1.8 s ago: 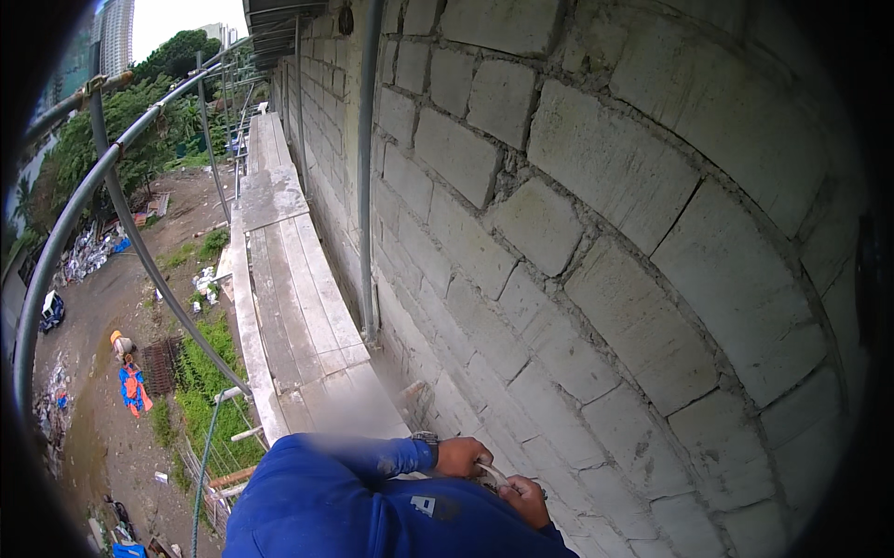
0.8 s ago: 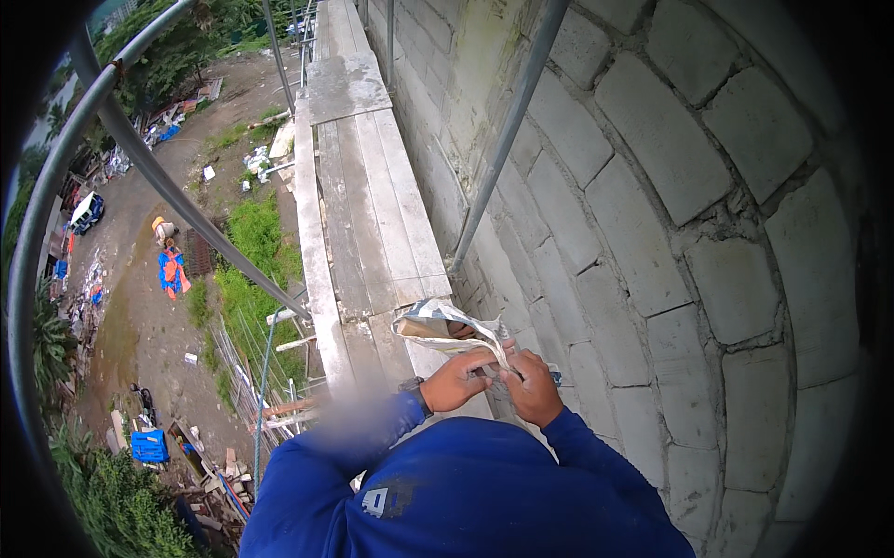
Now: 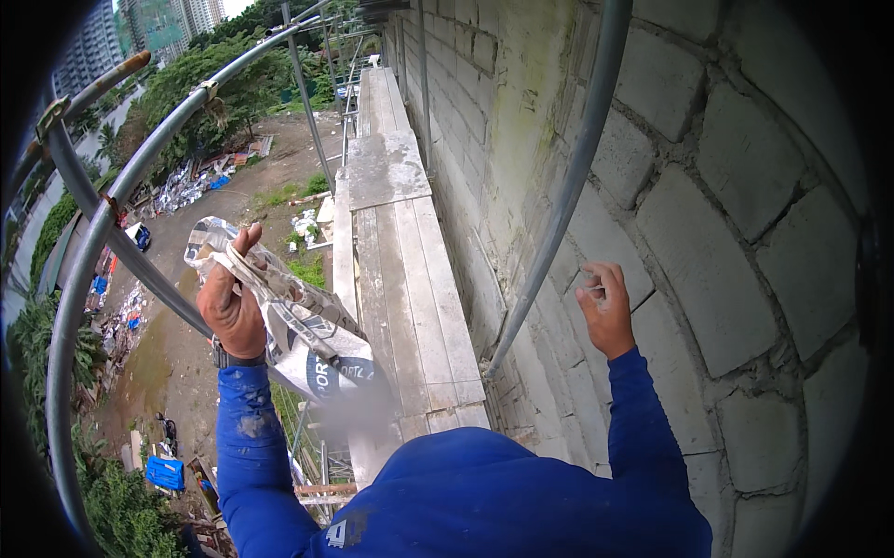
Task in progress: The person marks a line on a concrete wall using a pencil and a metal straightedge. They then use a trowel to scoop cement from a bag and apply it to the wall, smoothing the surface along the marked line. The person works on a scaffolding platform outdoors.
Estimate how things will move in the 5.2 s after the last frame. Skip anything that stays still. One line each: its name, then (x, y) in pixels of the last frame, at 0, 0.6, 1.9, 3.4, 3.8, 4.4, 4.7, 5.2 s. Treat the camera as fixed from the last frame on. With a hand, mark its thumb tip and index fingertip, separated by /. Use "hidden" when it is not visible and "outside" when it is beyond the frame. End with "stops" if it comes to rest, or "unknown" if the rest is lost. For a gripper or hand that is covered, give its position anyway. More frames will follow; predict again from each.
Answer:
printed cement sack bag: (304, 329) (326, 163) outside hidden outside stops
left hand: (251, 267)/(244, 229) (317, 38)/(321, 26) outside unknown
right hand: (580, 293)/(588, 268) (575, 139)/(612, 125) (586, 162)/(629, 163) (577, 141)/(623, 135) (577, 152)/(618, 148) (608, 168)/(628, 172) (558, 240)/(593, 237) (567, 354)/(594, 360)

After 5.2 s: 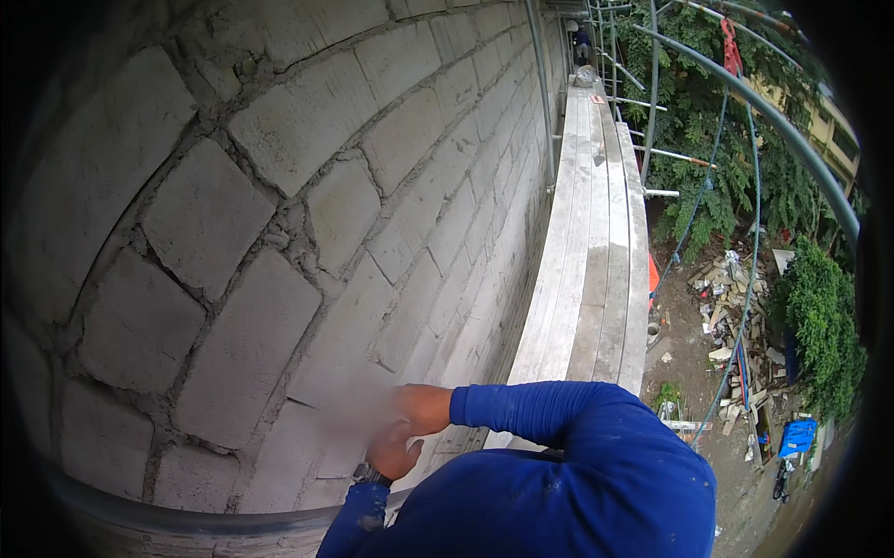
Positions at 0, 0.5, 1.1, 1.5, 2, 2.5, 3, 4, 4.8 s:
left hand: (421, 446)/(418, 433) (432, 507)/(433, 501) (433, 410)/(434, 409) (480, 335)/(479, 336) (512, 306)/(511, 308) (513, 199)/(513, 201) (476, 264)/(475, 270) (502, 414)/(498, 417) (456, 408)/(452, 413)
right hand: (399, 437)/(382, 413) (574, 445)/(584, 443) (576, 335)/(578, 334) (644, 361)/(643, 365) (640, 339)/(640, 344) (639, 257)/(638, 259) (592, 210)/(592, 211) (477, 224)/(473, 227) unknown

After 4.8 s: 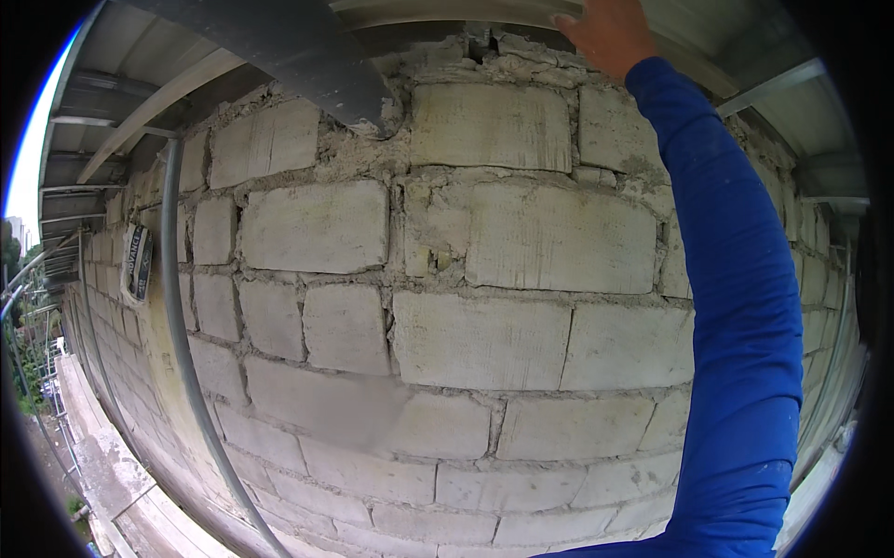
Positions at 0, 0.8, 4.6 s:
left hand: outside outside (572, 339)/(587, 312)
right hand: (553, 18)/outside (703, 56)/(710, 40) unknown

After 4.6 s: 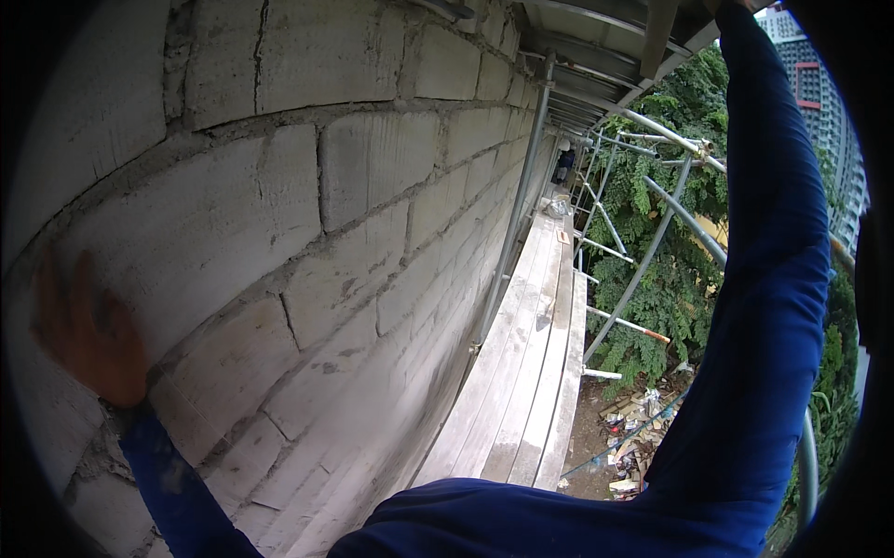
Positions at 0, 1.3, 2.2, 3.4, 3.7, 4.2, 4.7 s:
long metal straightedge: hidden (527, 286) (513, 236) (507, 270) (510, 273) (515, 264) (524, 268)
left hand: (91, 300)/(77, 246) (537, 281)/(516, 254) (511, 238)/(503, 227) (520, 270)/(515, 261) (515, 277)/(512, 267) (514, 269)/(511, 262) (528, 272)/(517, 268)

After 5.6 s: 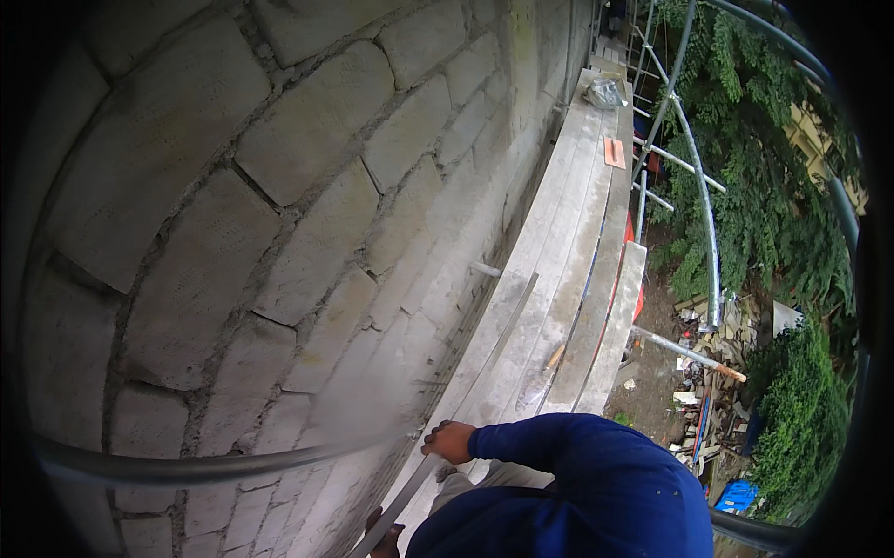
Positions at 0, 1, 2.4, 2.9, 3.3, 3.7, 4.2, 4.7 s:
long metal straightedge: (430, 463) (442, 413) (464, 381) (463, 383) (456, 388) (465, 377) (473, 371) (468, 367)
pointed trowel with wooden handle: (539, 384) (539, 384) (539, 384) (538, 386) (537, 383) (542, 402) (534, 338) (483, 362)
left hand: (395, 529)/(393, 524) (404, 490)/(409, 482) (431, 427)/(429, 410) (432, 439)/(431, 423) (436, 439)/(434, 419) (437, 435)/(433, 418) (446, 425)/(443, 410) (444, 415)/(442, 404)
right hand: (444, 457)/(427, 450) (468, 392)/(452, 391) (471, 376)/(460, 373) (542, 367)/(541, 363) (555, 377)/(556, 377) (553, 417)/(557, 414) (530, 371)/(534, 368) (500, 382)/(510, 380)

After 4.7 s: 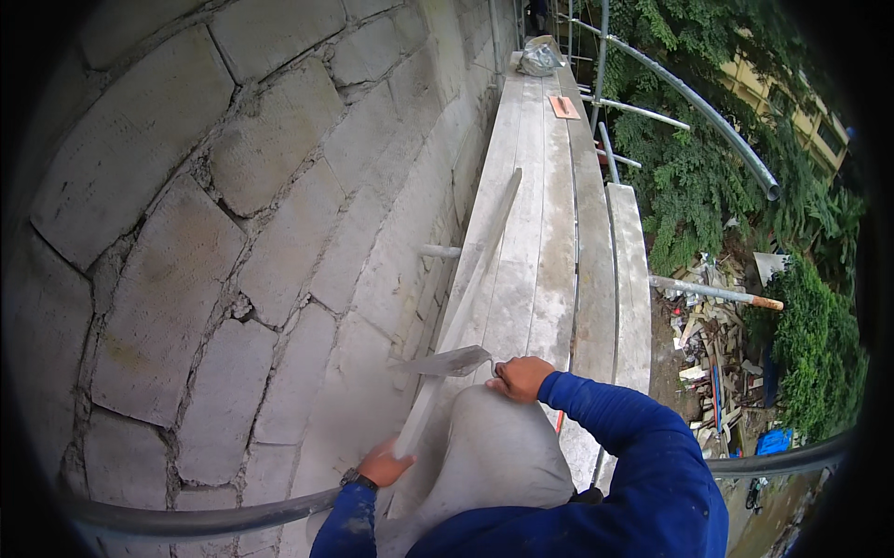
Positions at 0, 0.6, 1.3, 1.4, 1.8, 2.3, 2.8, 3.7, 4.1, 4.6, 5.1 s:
long metal straightedge: (436, 374) (428, 388) (438, 378) (433, 386) (433, 385) (428, 393) (400, 434) (396, 406) (318, 413) (279, 445) (281, 419)
pointed trowel with wooden handle: (458, 363) (454, 369) (512, 288) (479, 311) (507, 291) (507, 302) (500, 306) (499, 298) (352, 391) (507, 276) (456, 307)
left hand: (413, 457)/(407, 441) (415, 454)/(409, 442) (420, 449)/(413, 433) (418, 453)/(412, 437) (413, 450)/(406, 436) (416, 450)/(409, 435) (361, 534)/(353, 523) outside outside outside/(171, 544) outside/(171, 517)
right hand: (491, 384)/(508, 378) (493, 380)/(511, 377) (519, 317)/(533, 327) (502, 340)/(518, 347) (513, 315)/(526, 327) (528, 323)/(544, 330) (519, 331)/(533, 334) (510, 333)/(523, 331) (427, 421)/(441, 410) (504, 317)/(517, 316) (471, 351)/(485, 354)

